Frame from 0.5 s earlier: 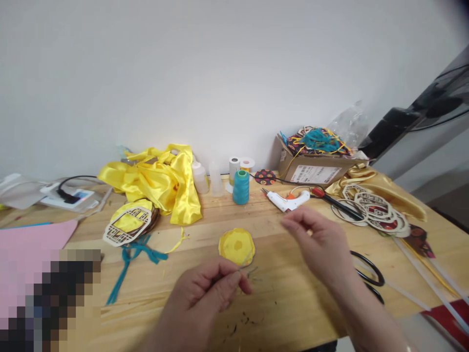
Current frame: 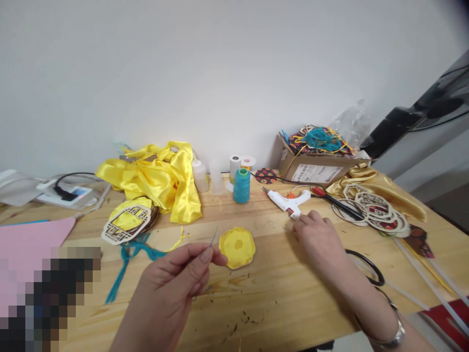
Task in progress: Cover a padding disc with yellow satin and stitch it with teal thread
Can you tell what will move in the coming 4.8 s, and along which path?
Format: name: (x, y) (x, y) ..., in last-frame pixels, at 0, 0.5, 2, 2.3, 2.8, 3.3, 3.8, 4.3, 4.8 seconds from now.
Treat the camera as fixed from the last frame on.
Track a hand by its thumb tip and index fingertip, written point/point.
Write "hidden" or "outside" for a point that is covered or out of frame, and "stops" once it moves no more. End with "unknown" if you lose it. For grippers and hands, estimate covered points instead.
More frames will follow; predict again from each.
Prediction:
length of teal thread: (213, 240) (238, 228) (244, 239) (243, 238) (239, 241) (243, 239) (240, 254) (243, 273) (238, 247)
left hand: (215, 251)/(221, 257) (243, 236)/(248, 238) (244, 244)/(246, 263) (243, 245)/(244, 264) (240, 245)/(243, 257) (232, 245)/(239, 234) (245, 256)/(253, 274) (243, 235)/(245, 245) (244, 224)/(244, 230)
right hand: (299, 230)/(297, 237) (264, 248)/(260, 262) (248, 237)/(246, 245) (249, 227)/(245, 239) (239, 240)/(235, 240) (246, 232)/(250, 240) (250, 255)/(244, 263) (253, 285)/(252, 300) (269, 248)/(263, 232)

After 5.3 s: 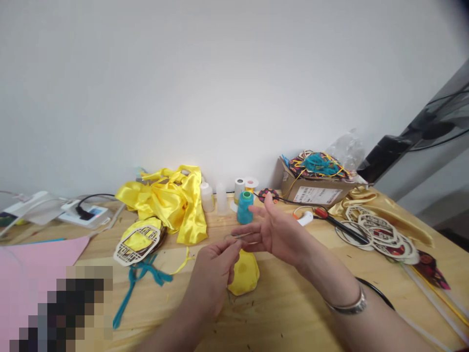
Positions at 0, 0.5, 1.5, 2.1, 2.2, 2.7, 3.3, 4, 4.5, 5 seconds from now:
large black scissors: (374, 291) (374, 291) (374, 291) (374, 291) (374, 291) (374, 291) (374, 291) (374, 291) (374, 291) (326, 310)
length of teal thread: (240, 238) (234, 266) (228, 283) (234, 297) (237, 294) (247, 290) (237, 285) (249, 302) (240, 293) (241, 288)
left hand: (247, 239)/(244, 252) (247, 217)/(249, 224) (227, 288)/(235, 294) (244, 296)/(252, 306) (246, 296)/(254, 305) (245, 303)/(251, 307) (210, 300)/(221, 276) (250, 300)/(258, 296) (241, 292)/(243, 309) (240, 288)/(245, 296)
right hand: (266, 193)/(246, 208) (275, 152)/(249, 172) (308, 216)/(308, 207) (233, 297)/(228, 292) (236, 293)/(235, 293) (251, 272)/(250, 277) (258, 278)/(259, 289) (251, 296)/(253, 309) (325, 281)/(321, 275) (336, 329)/(322, 312)

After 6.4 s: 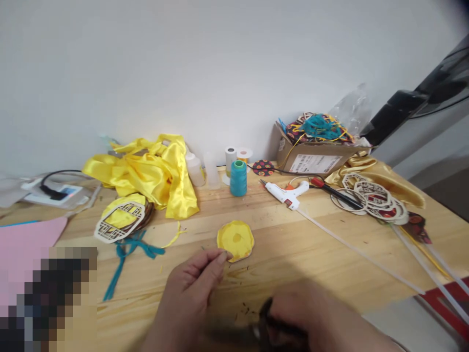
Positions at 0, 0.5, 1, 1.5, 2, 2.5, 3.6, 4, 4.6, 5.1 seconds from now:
large black scissors: (265, 329) (314, 292) (348, 266) stops
length of teal thread: (229, 254) (207, 272) (225, 278) (232, 273) (189, 258) (154, 282) (240, 231) (240, 230) (240, 231) (244, 244)
left hand: (230, 254)/(230, 256) (181, 231)/(221, 242) (200, 244)/(246, 262) (231, 268)/(244, 266) (187, 271)/(187, 283) (169, 247)/(171, 252) (241, 235)/(251, 239) (242, 238)/(252, 238) (242, 232)/(250, 237) (245, 245)/(254, 260)

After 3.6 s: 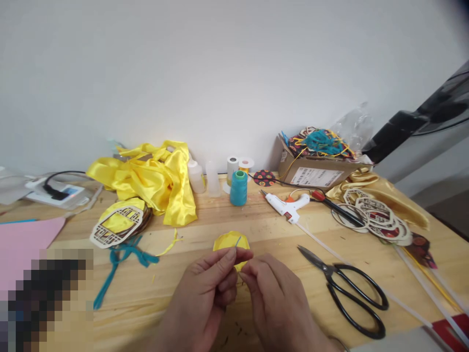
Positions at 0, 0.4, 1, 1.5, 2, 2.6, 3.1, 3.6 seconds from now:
length of teal thread: (237, 244) (238, 244) (238, 245) (241, 259) (250, 254) (230, 262) (240, 293) (235, 293)
left hand: (239, 249)/(249, 253) (240, 252)/(250, 253) (240, 246)/(248, 251) (243, 260)/(251, 277) (241, 265)/(253, 272) (241, 281)/(255, 300) (238, 242)/(242, 247) (237, 228)/(241, 233)
right hand: (250, 270)/(245, 281) (251, 272)/(246, 281) (267, 252)/(258, 242) (238, 265)/(236, 256) (256, 240)/(258, 246) (247, 257)/(247, 273) outside outside

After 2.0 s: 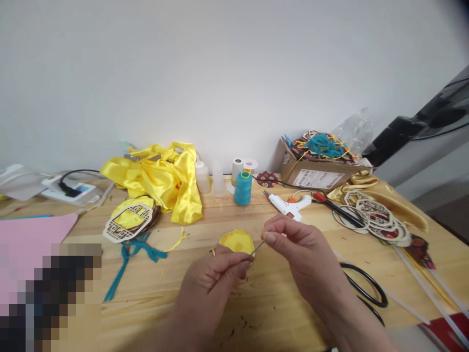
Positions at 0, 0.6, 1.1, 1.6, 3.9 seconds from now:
length of teal thread: (257, 248) (240, 254) (246, 285) (242, 286) (224, 263)
left hand: (248, 259)/(259, 265) (250, 271)/(263, 289) (244, 238)/(249, 243) (244, 225)/(247, 230) (227, 263)/(231, 271)
right hand: (263, 235)/(264, 241) (256, 249)/(257, 262) outside (253, 349)/outside (303, 217)/(300, 221)

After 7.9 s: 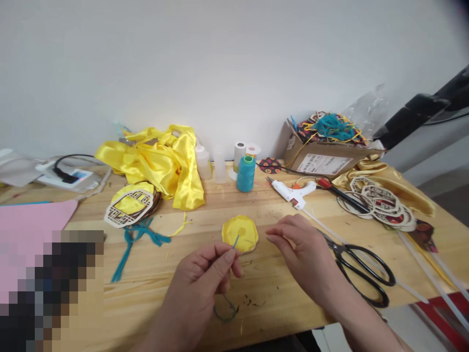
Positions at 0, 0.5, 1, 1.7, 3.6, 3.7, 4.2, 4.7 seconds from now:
length of teal thread: (227, 298) (226, 298) (238, 278) (232, 289) (233, 295) (234, 296) (254, 258) (280, 235)
left hand: (239, 250)/(243, 265) (235, 245)/(237, 256) (244, 249)/(248, 257) (241, 246)/(244, 255) (250, 251)/(252, 266) (249, 252)/(251, 268) (256, 260)/(262, 281) (232, 238)/(244, 230)
right hand: (269, 236)/(263, 240) (264, 245)/(262, 256) (255, 283)/(248, 294) (259, 265)/(253, 270) unknown

